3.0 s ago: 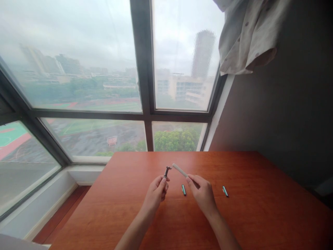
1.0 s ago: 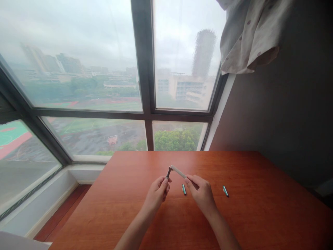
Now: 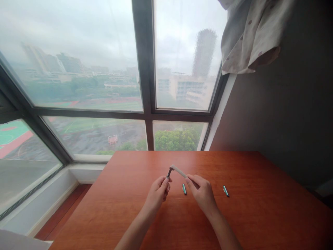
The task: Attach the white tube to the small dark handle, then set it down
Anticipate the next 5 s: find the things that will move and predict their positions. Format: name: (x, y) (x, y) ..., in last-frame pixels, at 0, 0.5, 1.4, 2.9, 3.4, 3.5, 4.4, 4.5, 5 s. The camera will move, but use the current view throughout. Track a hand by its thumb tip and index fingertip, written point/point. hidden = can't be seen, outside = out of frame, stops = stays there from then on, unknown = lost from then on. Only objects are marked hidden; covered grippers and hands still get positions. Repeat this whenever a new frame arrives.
right hand: (188, 179)/(184, 180) (188, 179)/(185, 180) (187, 178)/(184, 183) (187, 179)/(183, 180) (187, 178)/(184, 180) (187, 178)/(183, 180) (188, 179)/(185, 184) stops

